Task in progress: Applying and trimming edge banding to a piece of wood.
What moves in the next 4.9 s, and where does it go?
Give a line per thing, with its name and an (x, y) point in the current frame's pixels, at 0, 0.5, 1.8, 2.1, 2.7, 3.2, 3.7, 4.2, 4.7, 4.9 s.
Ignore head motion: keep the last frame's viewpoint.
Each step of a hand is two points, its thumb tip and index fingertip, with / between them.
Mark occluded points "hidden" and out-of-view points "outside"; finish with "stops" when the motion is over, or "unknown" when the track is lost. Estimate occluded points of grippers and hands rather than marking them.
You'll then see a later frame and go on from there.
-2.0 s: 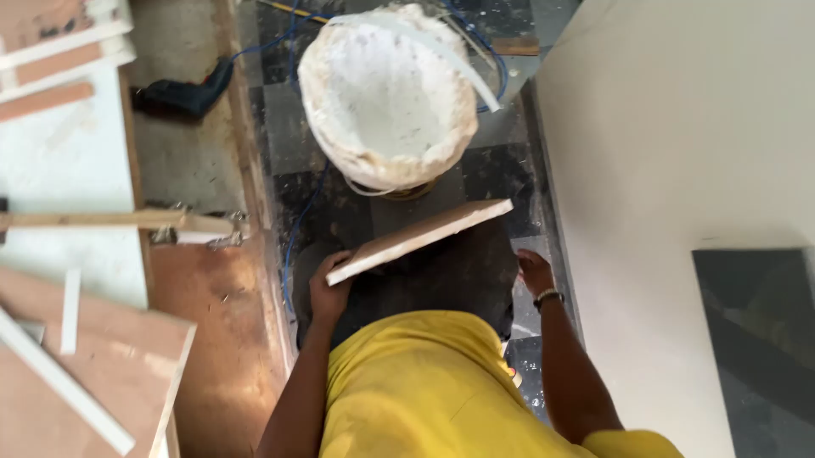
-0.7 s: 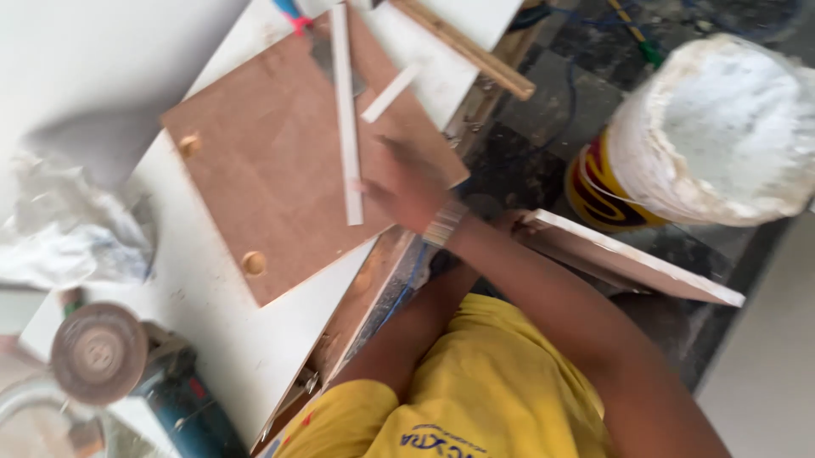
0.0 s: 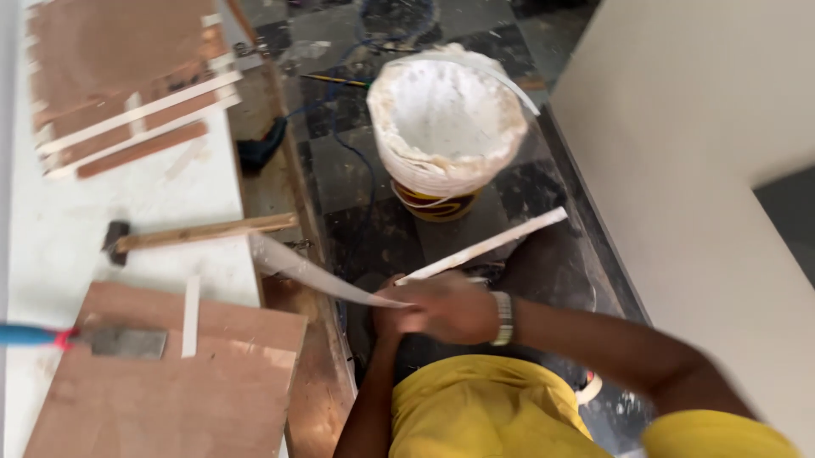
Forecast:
small plywood panel: (484, 249) (484, 253) (469, 249) (467, 246) (469, 247) (466, 248) (467, 247) (467, 247) (459, 249) (465, 245)
long white edge banding strip: (341, 289) (571, 367) (473, 228) (486, 216) (487, 222) (475, 231) (482, 228) (472, 232) stops
left hand: (407, 289)/(400, 278) (417, 286)/(404, 268) (400, 271)/(384, 261) (397, 272)/(389, 259) (393, 277)/(394, 261) (395, 274)/(386, 262) (392, 275)/(391, 261) (395, 272)/(382, 257) (398, 271)/(389, 261) (398, 270)/(390, 259)
right hand: (406, 327)/(381, 297) (620, 365)/(613, 359) (482, 231)/(472, 217) (494, 222)/(487, 206) (492, 229)/(487, 213) (484, 236)/(475, 221) (490, 235)/(483, 219) (480, 238)/(471, 225) (478, 237)/(468, 223) (482, 234)/(471, 208)

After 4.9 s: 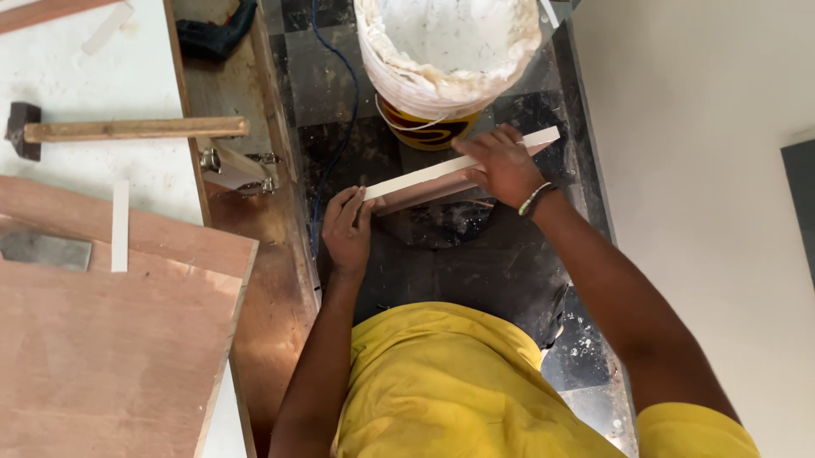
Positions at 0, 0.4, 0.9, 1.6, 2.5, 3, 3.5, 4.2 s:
small plywood panel: (448, 182) (458, 176) (455, 178) (450, 197) (445, 196) (440, 195) (436, 206) (447, 195)
long white edge banding strip: (456, 164) (461, 164) (457, 161) (450, 182) (446, 180) (441, 179) (439, 186) (452, 182)
left hand: (371, 201)/(363, 189) (369, 201)/(358, 193) (364, 197)/(352, 190) (353, 201)/(344, 191) (355, 199)/(342, 176) (356, 191)/(345, 178) (371, 205)/(350, 179) (360, 195)/(353, 183)
right hand: (469, 171)/(461, 140) (555, 131)/(558, 132) (553, 131)/(557, 135) (550, 172)/(557, 169) (530, 188)/(530, 157) (523, 184)/(520, 161) (483, 219)/(500, 176) (501, 227)/(515, 169)

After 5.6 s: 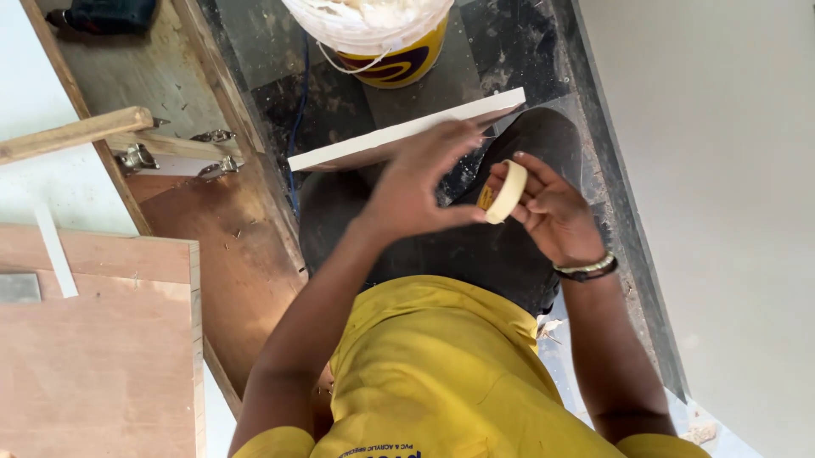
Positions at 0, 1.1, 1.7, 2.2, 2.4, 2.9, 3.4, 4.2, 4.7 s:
small plywood panel: (395, 142) (398, 143) (403, 150) (402, 154) (396, 161) (405, 152) (405, 152) (426, 142) (407, 146)
long white edge banding strip: (405, 130) (400, 134) (401, 147) (400, 150) (390, 159) (402, 149) (402, 149) (432, 137) (413, 139)
roll of masking tape: (503, 192) (498, 163) (490, 159) (507, 161) (504, 169) (504, 191) (503, 175) (497, 161) (497, 162)
left hand: (487, 223)/(480, 138) (490, 194)/(502, 103) (493, 162)/(490, 154) (512, 138)/(513, 105) (515, 147)/(511, 126) (509, 104)/(502, 95) (511, 95)/(499, 94) (500, 104)/(488, 110) (521, 113)/(497, 111)
right hand: (529, 198)/(514, 157) (517, 172)/(508, 135) (513, 154)/(506, 132) (496, 186)/(528, 134) (495, 184)/(525, 131) (507, 156)/(493, 158) (515, 142)/(496, 140) (505, 126)/(491, 137) (504, 121)/(491, 131)

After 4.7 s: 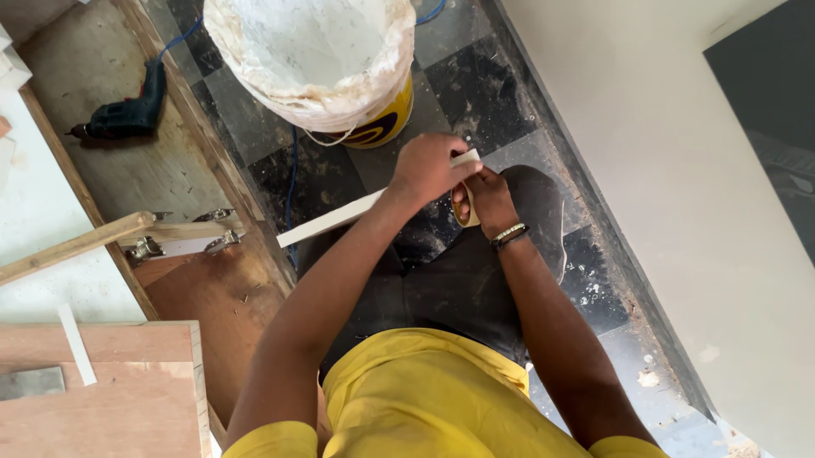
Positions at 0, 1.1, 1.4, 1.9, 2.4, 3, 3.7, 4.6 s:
small plywood panel: (378, 204) (386, 187) (376, 189) (364, 198) (364, 194) (372, 198) (364, 196) (365, 189)
long white edge banding strip: (378, 200) (371, 177) (363, 180) (354, 192) (356, 186) (370, 196) (362, 193) (363, 183)
roll of masking tape: (465, 206) (430, 236) (361, 255) (316, 251) (300, 254) (304, 271) (310, 264) (552, 229)
left hand: (476, 162)/(456, 162) (364, 205)/(339, 167) (292, 227)/(273, 210) (293, 249)/(269, 218) (282, 237)/(277, 233) (282, 203)/(276, 202) (293, 232)/(288, 222) (296, 228)/(283, 213)
right hand: (465, 169)/(455, 179) (427, 215)/(417, 210) (353, 260)/(342, 231) (309, 268)/(305, 223) (300, 275)/(283, 229) (293, 242)/(287, 247) (303, 235)/(296, 249) (507, 234)/(523, 205)

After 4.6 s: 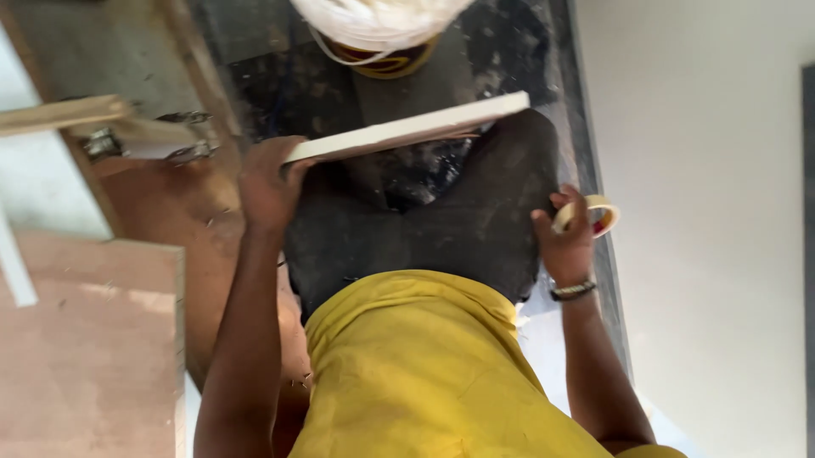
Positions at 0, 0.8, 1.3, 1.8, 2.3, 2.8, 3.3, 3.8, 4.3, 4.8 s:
small plywood panel: (407, 134) (409, 136) (421, 133) (415, 146) (416, 138) (410, 135) (415, 136) (470, 148) (522, 62) (438, 110)
long white edge banding strip: (407, 127) (408, 120) (417, 125) (415, 142) (416, 135) (407, 127) (413, 126) (468, 144) hidden hidden
roll of masking tape: (588, 218) (493, 189) (412, 171) (403, 195) (395, 183) (403, 184) (544, 230) hidden hidden hidden
left hand: (316, 162)/(304, 141) (307, 155)/(296, 134) (427, 177)/(415, 140) (410, 113)/(400, 109) (422, 135)/(395, 136) (404, 146)/(390, 131) (405, 142)/(396, 127) (435, 187)/(420, 151) (330, 157)/(308, 128) (374, 197)/(367, 188)
right hand: (539, 213)/(564, 187) (489, 192)/(495, 157) (407, 191)/(421, 137) (404, 162)/(394, 167) (407, 147)/(395, 161) (416, 158)/(401, 160) (537, 227)/(565, 212) (586, 160)/(598, 137) (673, 92)/(716, 29) (429, 124)/(442, 86)

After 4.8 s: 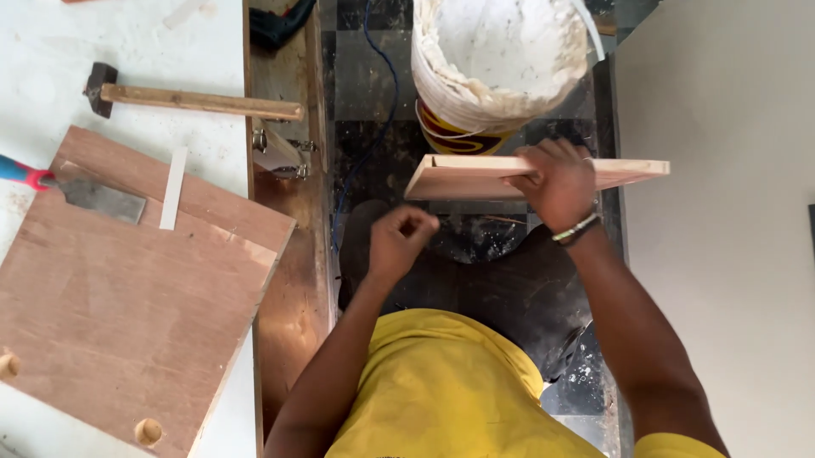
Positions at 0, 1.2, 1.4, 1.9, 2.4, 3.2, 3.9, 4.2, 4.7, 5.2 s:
small plywood panel: (509, 178) (507, 177) (503, 177) (504, 169) (492, 148) stops
left hand: (441, 233)/(435, 226) (486, 183)/(470, 138) (475, 190)/(466, 140) (353, 272)/(357, 264) (298, 396)/(316, 371) (17, 284)/outside (16, 287)/outside (28, 293)/outside (30, 300)/outside outside
right hand: (503, 183)/(521, 157) (544, 211)/(575, 160) (546, 212)/(573, 158) (591, 162)/(601, 150) unknown

